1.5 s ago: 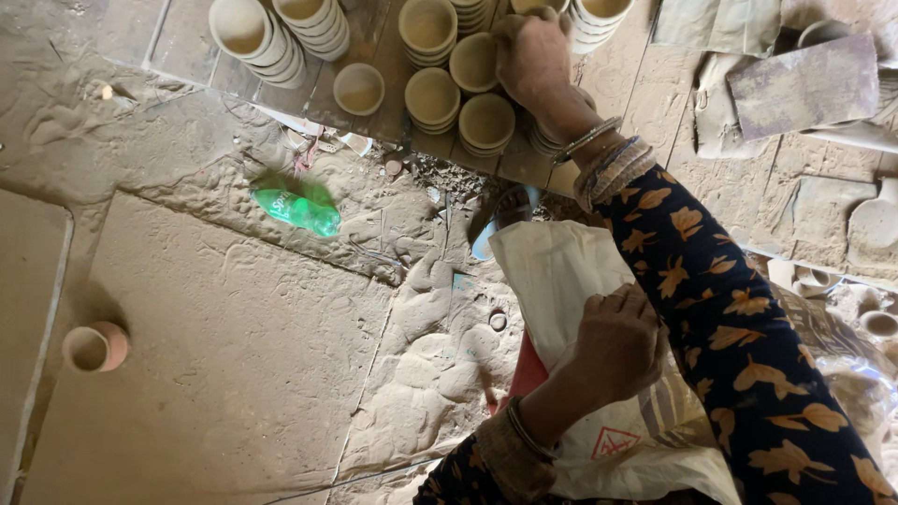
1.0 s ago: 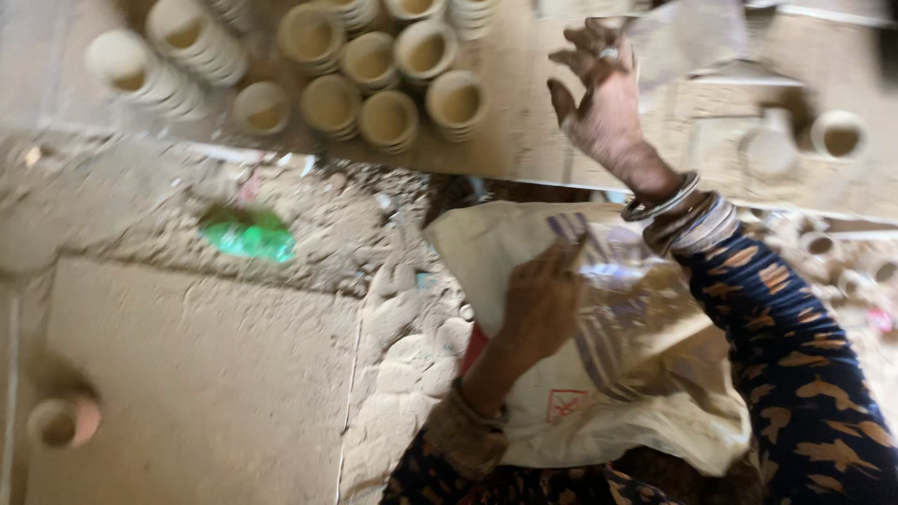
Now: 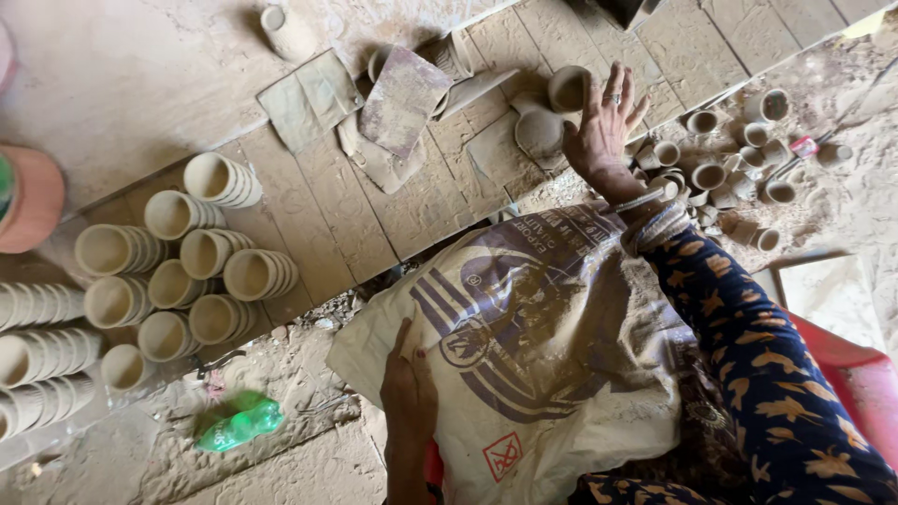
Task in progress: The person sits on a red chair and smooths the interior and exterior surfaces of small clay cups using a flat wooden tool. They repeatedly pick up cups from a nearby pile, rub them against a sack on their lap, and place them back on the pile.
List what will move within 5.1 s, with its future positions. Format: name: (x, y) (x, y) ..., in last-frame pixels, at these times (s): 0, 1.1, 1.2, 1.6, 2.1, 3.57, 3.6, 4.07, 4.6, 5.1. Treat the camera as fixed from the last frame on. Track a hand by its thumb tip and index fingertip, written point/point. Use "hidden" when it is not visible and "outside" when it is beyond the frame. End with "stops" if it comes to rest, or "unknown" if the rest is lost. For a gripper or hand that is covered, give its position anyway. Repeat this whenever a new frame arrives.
small clay cup: hidden (434, 91) (436, 93) (474, 133) (523, 247) hidden hidden hidden (627, 302) (624, 312)
flat pale smoothing tool: (411, 334) (428, 330) (428, 332) (427, 325) (422, 328) (681, 355) (681, 350) (645, 329) (595, 301) (694, 405)
left hand: (416, 348)/(412, 328) (436, 347)/(430, 324) (435, 345)/(430, 324) (433, 343)/(431, 327) (424, 346)/(419, 315) (735, 429)/(762, 377) (736, 426)/(766, 378) (718, 333)/(708, 296) (586, 295)/(562, 247) (685, 344)/(682, 314)
right hand: (571, 122)/(596, 68) (460, 122)/(444, 95) (463, 113)/(448, 99) (499, 136)/(481, 128) (542, 219)/(500, 223) (643, 321)/(619, 327) (640, 323)/(619, 328) (623, 316)/(616, 325) (642, 283)/(608, 280) (616, 342)/(596, 322)

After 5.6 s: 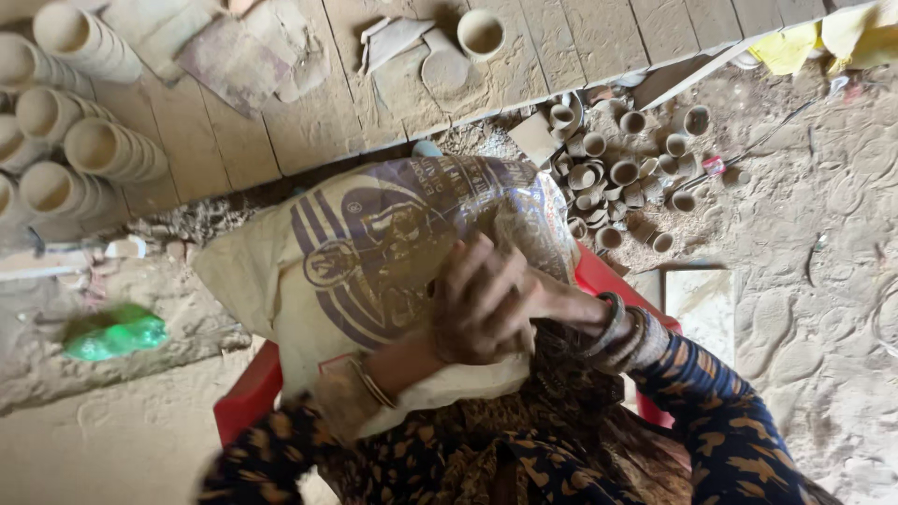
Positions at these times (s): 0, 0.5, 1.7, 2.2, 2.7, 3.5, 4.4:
small clay cup: (478, 255) (469, 264) (473, 265) hidden hidden (516, 256) (501, 244)
flat pale smoothing tool: (475, 289) (454, 265) (448, 246) (503, 313) (470, 288) (428, 256) (493, 273)
left hand: (530, 313)/(532, 280) (444, 222)/(476, 215) (453, 239)/(471, 219) (526, 297)/(525, 259) (465, 229)/(473, 214) (411, 233)/(421, 217) (507, 283)/(509, 260)
right hand: (522, 264)/(495, 283) (472, 266)/(469, 241) (471, 267)/(481, 264) (501, 267)/(484, 269) (479, 268)/(474, 261) (515, 212)/(480, 240) (498, 235)/(496, 217)

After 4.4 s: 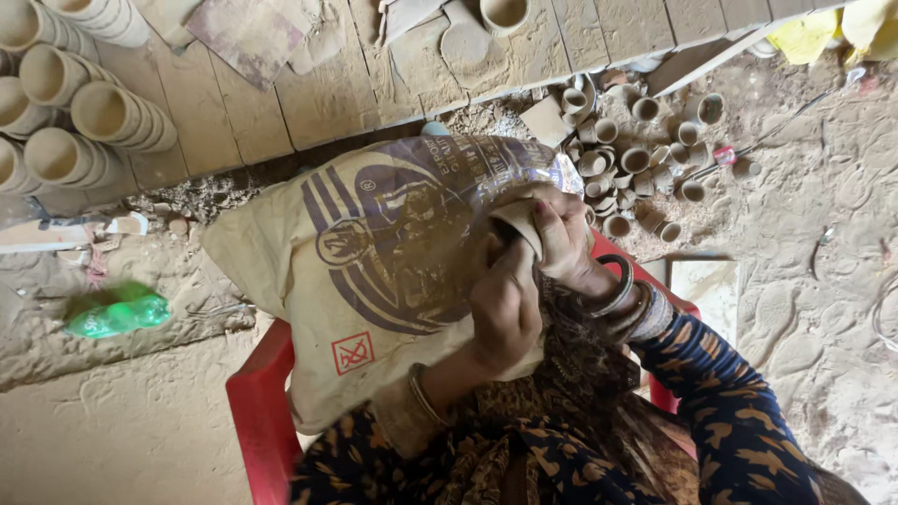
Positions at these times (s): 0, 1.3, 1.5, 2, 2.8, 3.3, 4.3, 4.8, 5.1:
small clay cup: (519, 227) (523, 234) (501, 235) (495, 233) (491, 229) (489, 232) (525, 220) (518, 227) (517, 226)
flat pale smoothing tool: (514, 255) (478, 196) (503, 261) (481, 250) hidden hidden (470, 232) (471, 224) (484, 238)
left hand: (528, 266)/(531, 244) (520, 247)/(531, 233) (507, 253)/(503, 248) (500, 236)/(507, 241) (500, 238)/(497, 243) (499, 233)/(497, 235) (477, 232)/(478, 225) (517, 262)/(520, 235) (526, 260)/(523, 247)
right hand: (517, 218)/(516, 200) (511, 209)/(489, 204) (494, 218)/(483, 212) (505, 197)/(485, 198) (494, 217)/(485, 196) (491, 203)/(478, 196) (501, 232)/(498, 204) (509, 220)/(499, 205) (515, 220)/(506, 204)

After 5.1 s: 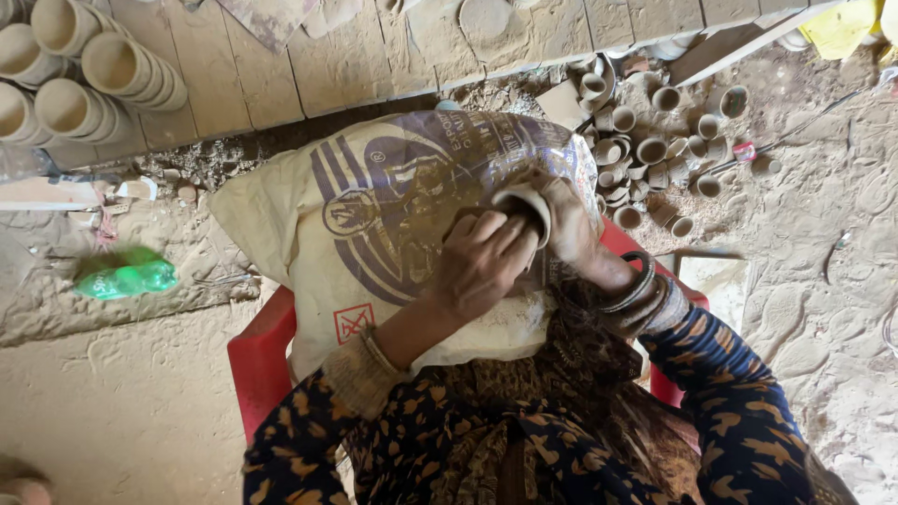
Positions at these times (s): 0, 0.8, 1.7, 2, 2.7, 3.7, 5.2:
small clay cup: (523, 215) (518, 230) (512, 233) (545, 229) (519, 221) (530, 191) (519, 203)
flat pale smoothing tool: (490, 225) (517, 258) (505, 257) (425, 236) (517, 251) (445, 226) (508, 218)
left hand: (532, 249)/(529, 236) (524, 245)/(534, 245) (512, 246)/(526, 248) (426, 246)/(430, 230) (525, 244)/(522, 241) (436, 230)/(444, 211) (516, 238)/(514, 212)
right hand: (522, 208)/(513, 192) (514, 216)/(510, 193) (504, 234)/(510, 195) (521, 250)/(515, 211) (513, 210)/(516, 188) (574, 157)/(523, 163) (524, 187)/(520, 169)

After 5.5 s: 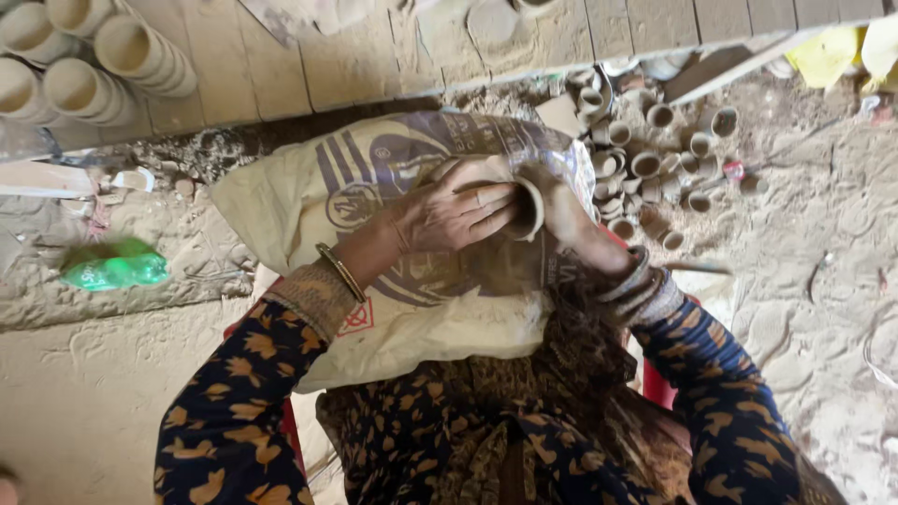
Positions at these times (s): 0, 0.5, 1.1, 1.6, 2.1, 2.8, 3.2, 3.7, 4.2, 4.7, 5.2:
small clay cup: (523, 208) (560, 204) (536, 211) (524, 222) (520, 230) (517, 220) (520, 218) (511, 221) (514, 220) (509, 221) (547, 239)
flat pale smoothing tool: (484, 175) (465, 212) (530, 240) (526, 251) (519, 255) (518, 241) (520, 242) (509, 239) (514, 238) (507, 238) (412, 235)
left hand: (507, 217)/(512, 196) (452, 241)/(452, 203) (536, 245)/(549, 226) (528, 242)/(540, 240) (521, 249)/(535, 241) (509, 229)/(517, 228) (520, 225)/(525, 228) (513, 224)/(515, 232) (517, 217)/(514, 224) (512, 220)/(513, 220) (407, 232)/(397, 208)
right hand: (529, 176)/(509, 177) (562, 240)/(564, 164) (541, 191)/(520, 185) (526, 204)/(522, 186) (513, 217)/(518, 192) (517, 210)/(516, 184) (517, 201)/(524, 179) (504, 212)/(509, 191) (507, 213)/(511, 184) (513, 211)/(512, 188) (517, 265)/(517, 217)

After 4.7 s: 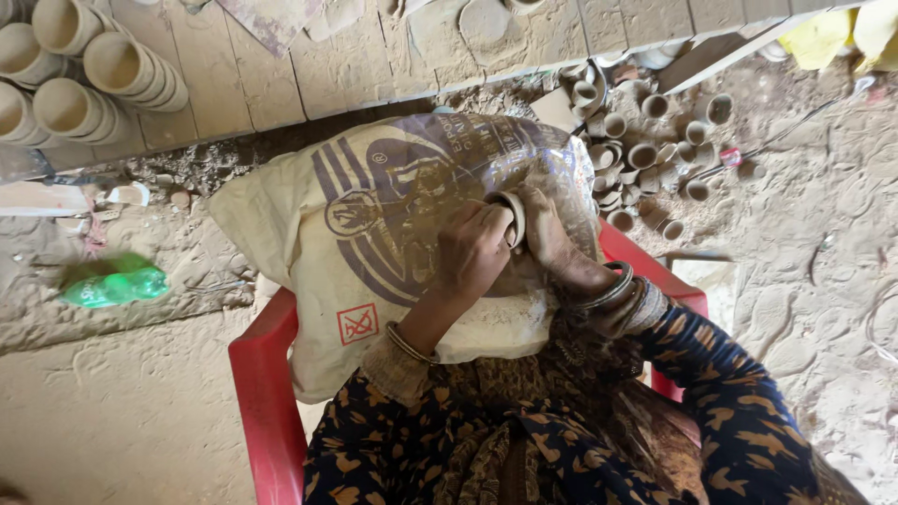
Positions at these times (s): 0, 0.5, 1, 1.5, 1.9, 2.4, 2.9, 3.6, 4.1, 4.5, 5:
small clay cup: (508, 219) (545, 236) (487, 204) (476, 206) (484, 216) (474, 242) (510, 240) hidden hidden (498, 266) (498, 271)
flat pale smoothing tool: (505, 236) (408, 237) (446, 249) (439, 236) (447, 243) (452, 266) (464, 256) (484, 264) (499, 270) (474, 240) (493, 216)
left hand: (509, 218)/(510, 218) (403, 234)/(392, 210) (417, 225)/(431, 196) (417, 219)/(422, 194) (417, 225)/(427, 194) (420, 246)/(439, 204) (502, 264)/(480, 232) (497, 252)/(480, 197) (508, 266)/(486, 219) (482, 263)/(508, 229) (483, 230)/(498, 188)
right hand: (512, 208)/(509, 186) (515, 263)/(514, 215) (530, 188)/(487, 173) (511, 182)/(494, 182) (514, 192)/(494, 188) (497, 277)/(483, 244) (505, 259)/(493, 255) (505, 259)/(499, 253) (501, 277)/(495, 267) (500, 285)/(492, 273) (507, 297)/(487, 280)

